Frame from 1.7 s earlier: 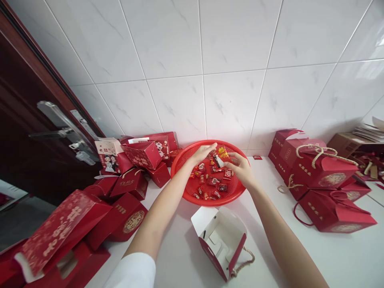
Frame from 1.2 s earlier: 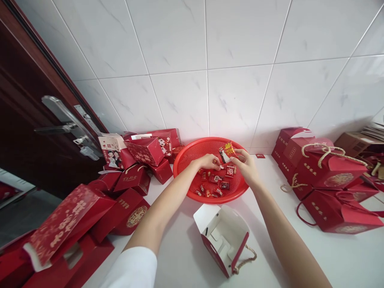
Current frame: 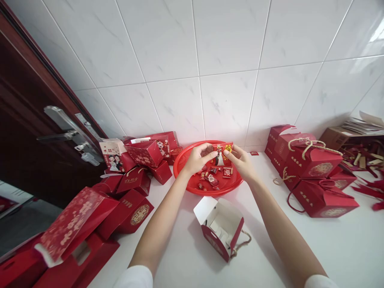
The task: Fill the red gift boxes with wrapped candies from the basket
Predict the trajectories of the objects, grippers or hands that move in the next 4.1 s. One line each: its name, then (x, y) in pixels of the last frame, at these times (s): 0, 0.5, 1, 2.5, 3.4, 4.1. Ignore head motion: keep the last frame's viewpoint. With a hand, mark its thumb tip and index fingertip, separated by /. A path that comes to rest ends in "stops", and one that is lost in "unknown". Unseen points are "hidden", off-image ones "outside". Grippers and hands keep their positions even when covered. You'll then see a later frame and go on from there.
red packet with wedding couple picture: (223, 154) (240, 160) (251, 156) (255, 154) (255, 156) (236, 181)
handful of wrapped candies: hidden (202, 170) (202, 169) (197, 174) (196, 166) (228, 238)
left hand: (218, 153)/(217, 150) (204, 180)/(206, 178) (195, 176)/(206, 172) (193, 183)/(201, 175) (198, 174)/(199, 169) (211, 222)/(209, 205)
right hand: (223, 150)/(221, 149) (238, 156)/(240, 156) (253, 153)/(253, 152) (256, 151)/(258, 153) (255, 153)/(255, 153) (234, 180)/(237, 180)

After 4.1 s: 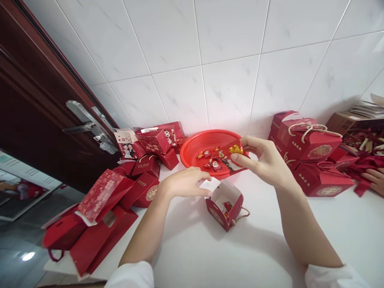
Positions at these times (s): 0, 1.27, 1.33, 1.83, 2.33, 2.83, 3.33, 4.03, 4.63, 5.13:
red gift box with gold emblem and rope handle: (224, 205) (222, 207) (223, 206) (234, 217) (236, 217) (234, 213) (234, 209) (230, 203) (233, 201) (243, 193)
red packet with wedding couple picture: (233, 157) (221, 207) (221, 207) hidden hidden hidden hidden hidden hidden hidden
left hand: (213, 194)/(211, 183) (207, 218)/(218, 188) (208, 217)/(219, 190) (228, 225)/(240, 204) (232, 225)/(233, 220) (231, 214)/(230, 194) (230, 209)/(232, 193) (227, 200)/(227, 192) (237, 201)/(243, 167) (242, 202)/(245, 168)

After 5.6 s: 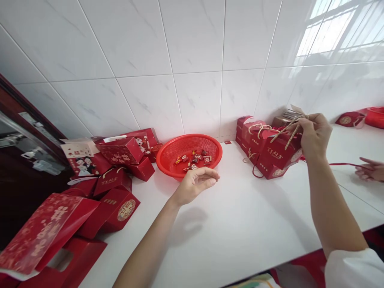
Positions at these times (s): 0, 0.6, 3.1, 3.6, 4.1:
red floral gift box: (45, 233) (45, 233) (45, 233) (45, 233) (108, 195)
right hand: (299, 120)/(303, 121) (279, 132)/(283, 135) (237, 174)/(236, 166) (235, 177)/(234, 169) (233, 179)/(231, 173)

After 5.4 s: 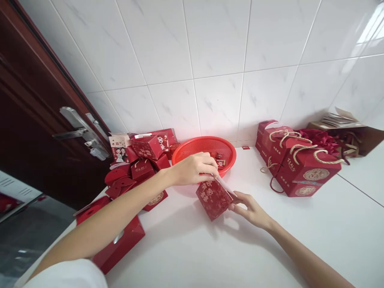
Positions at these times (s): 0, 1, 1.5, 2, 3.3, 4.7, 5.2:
red floral gift box: (214, 197) (210, 203) (203, 200) stops
left hand: (216, 178)/(216, 182) (214, 188)/(215, 185) (208, 164)/(207, 164) (210, 165)/(213, 165) (215, 153)/(213, 155) (205, 162)/(205, 159) (208, 161)/(211, 160)
right hand: (228, 204)/(227, 207) (223, 205)/(232, 211) (231, 178)/(229, 182) (216, 146)/(216, 147) (216, 149)/(217, 145) (213, 148)/(217, 145) (213, 146)/(217, 147)

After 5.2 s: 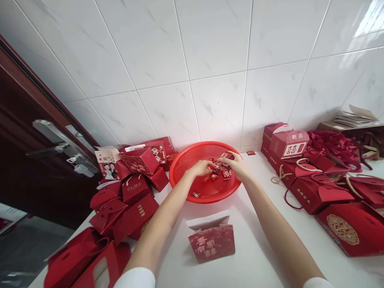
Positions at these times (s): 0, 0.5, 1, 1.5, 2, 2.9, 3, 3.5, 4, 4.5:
left hand: (211, 173)/(215, 171) (204, 202)/(201, 192) (210, 173)/(213, 173) (212, 181)/(213, 179) (212, 182)/(211, 179) (217, 162)/(216, 156) (217, 161)/(216, 155) (217, 159)/(216, 153) (220, 159)/(217, 160) (218, 157)/(214, 158)
right hand: (217, 158)/(222, 159) (216, 158)/(221, 159) (217, 158)/(220, 157) (217, 160)/(220, 156) (217, 161)/(220, 157) (215, 161)/(218, 157) (216, 162)/(218, 157) (215, 161)/(219, 157) (216, 162)/(220, 157) (214, 166)/(218, 156)

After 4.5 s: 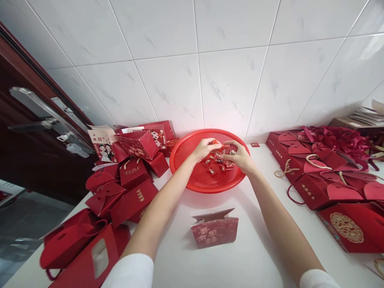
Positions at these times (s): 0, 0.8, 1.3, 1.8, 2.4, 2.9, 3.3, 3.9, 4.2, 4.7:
red and white wrapped candy packet: (229, 150) (231, 148) (231, 147) (229, 147) (230, 149) (231, 149) (231, 149) (233, 148) (233, 147) (243, 146)
left hand: (224, 146)/(219, 147) (224, 143)/(220, 139) (226, 143)/(221, 145) (226, 143)/(221, 147) (222, 141)/(220, 141) (205, 160)/(205, 157) (206, 155)/(209, 155) (221, 171)/(225, 165) (216, 160)/(220, 158) (193, 237)/(206, 228)
right hand: (218, 156)/(224, 145) (225, 148)/(229, 144) (225, 146)/(226, 143) (221, 152)/(223, 143) (219, 155)/(222, 150) (221, 157)/(223, 149) (221, 156)/(224, 149) (223, 155)/(225, 147) (222, 155)/(225, 145) (232, 152)/(231, 143)

